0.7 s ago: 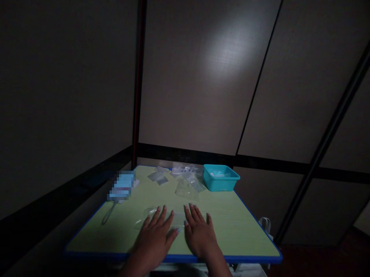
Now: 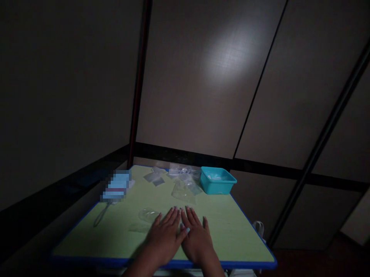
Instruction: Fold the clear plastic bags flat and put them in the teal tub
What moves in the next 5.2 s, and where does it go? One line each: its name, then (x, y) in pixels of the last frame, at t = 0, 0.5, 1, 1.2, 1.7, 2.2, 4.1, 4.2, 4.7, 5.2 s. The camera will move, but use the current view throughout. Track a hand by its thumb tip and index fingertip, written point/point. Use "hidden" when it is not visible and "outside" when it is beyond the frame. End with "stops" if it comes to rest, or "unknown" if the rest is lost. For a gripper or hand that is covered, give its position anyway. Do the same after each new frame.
clear plastic bag: (165, 222) (166, 223) (162, 224) (167, 223) (170, 223) (172, 224) (173, 222) stops
left hand: (189, 230)/(184, 212) (154, 224)/(157, 207) (154, 225)/(156, 208) (154, 225)/(156, 208) (150, 224)/(153, 207) (184, 245)/(182, 217) unknown
right hand: (183, 226)/(182, 210) (184, 223)/(183, 208) (165, 223)/(165, 207) (183, 224)/(183, 209) (191, 227)/(191, 210) (191, 227)/(191, 211) (197, 220)/(201, 219) (198, 216)/(201, 218) (199, 216)/(201, 217) (199, 217)/(201, 222)

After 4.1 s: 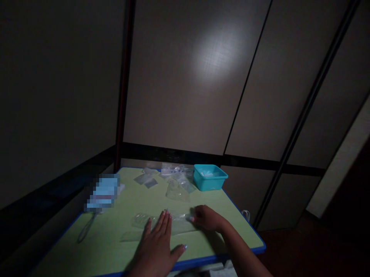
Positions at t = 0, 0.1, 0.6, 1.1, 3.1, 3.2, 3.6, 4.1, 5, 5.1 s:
clear plastic bag: (169, 224) (169, 224) (169, 223) (170, 223) (165, 224) (166, 223) (168, 222) (166, 219) (160, 219) (160, 219)
right hand: (193, 218)/(196, 217) (194, 214)/(197, 216) (194, 214)/(196, 215) (194, 215)/(197, 220) (176, 212)/(171, 220) (178, 212)/(173, 219) unknown

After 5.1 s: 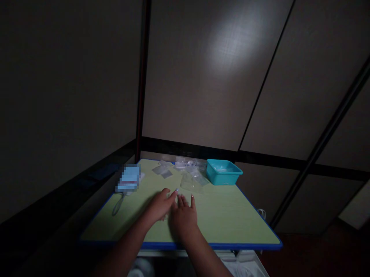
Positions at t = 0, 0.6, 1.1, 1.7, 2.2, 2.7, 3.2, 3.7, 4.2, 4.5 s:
left hand: (175, 192)/(173, 193) (166, 202)/(168, 194) (164, 201)/(166, 195) (185, 214)/(185, 198) (176, 223)/(175, 205) (173, 223)/(173, 205) (193, 220)/(190, 203) (172, 211)/(171, 198) (191, 214)/(190, 200) (175, 209)/(173, 196)
right hand: (172, 211)/(172, 197) (176, 218)/(179, 194) (180, 230)/(181, 208) (173, 234)/(171, 211) (172, 235)/(170, 213) (173, 222)/(175, 203) (176, 227)/(175, 205) (172, 223)/(181, 202) (174, 228)/(175, 203) (172, 225)/(181, 202)

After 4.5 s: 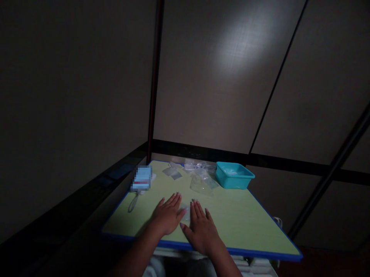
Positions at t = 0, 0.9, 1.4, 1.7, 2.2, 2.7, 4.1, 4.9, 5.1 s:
clear plastic bag: (186, 212) (185, 212) (185, 210) (186, 203) (186, 205) (193, 211) (188, 212) stops
left hand: (185, 210)/(183, 197) (177, 210)/(178, 196) (182, 218)/(186, 200) (181, 211)/(183, 206) (177, 201)/(177, 201) (197, 221)/(197, 204) (180, 222)/(183, 210) (180, 221)/(183, 208) (177, 221)/(180, 209)
right hand: (183, 225)/(191, 204) (201, 238)/(195, 225) (198, 215)/(192, 215) (195, 196)/(194, 202) (200, 196)/(202, 205) (201, 204)/(205, 213) (197, 219)/(198, 202) (199, 216)/(198, 202) (199, 216)/(198, 202)

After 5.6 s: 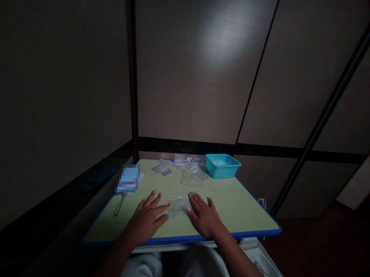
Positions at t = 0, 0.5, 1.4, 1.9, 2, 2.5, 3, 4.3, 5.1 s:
clear plastic bag: (179, 206) (180, 206) (183, 205) (187, 204) (186, 204) (189, 205) (188, 205) (182, 199) (180, 197)
left hand: (167, 216)/(170, 205) (167, 217)/(170, 205) (184, 215)/(181, 198) (195, 213)/(189, 196) (193, 212)/(187, 196) (191, 214)/(184, 196) stops
right hand: (189, 209)/(189, 195) (191, 210)/(191, 195) (191, 212)/(191, 196) (193, 212)/(190, 197) (193, 212)/(190, 197) (212, 195)/(207, 196) (199, 201)/(199, 207) (187, 191)/(190, 194) (183, 195)/(183, 192)

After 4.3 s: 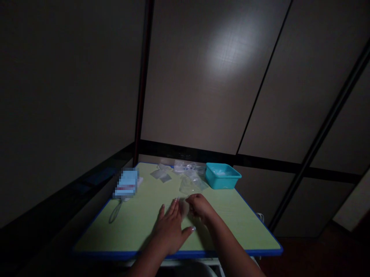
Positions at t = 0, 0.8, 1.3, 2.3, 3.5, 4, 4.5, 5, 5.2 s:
clear plastic bag: (182, 209) (180, 207) (181, 206) (176, 213) (178, 214) (177, 215) (180, 213) (178, 214) (176, 215)
left hand: (192, 228)/(185, 204) (194, 227)/(184, 203) (193, 227)/(181, 201) (171, 208)/(170, 205) (181, 225)/(176, 209) (180, 224)/(175, 208) (174, 236)/(180, 216) (172, 242)/(181, 217) (173, 244)/(183, 223)
right hand: (187, 201)/(191, 204) (183, 204)/(183, 201) (186, 205)/(188, 205) (182, 209)/(177, 205) (183, 209)/(178, 205) (185, 217)/(179, 215) (186, 237)/(179, 222) (188, 235)/(181, 219) (196, 206)/(192, 203)

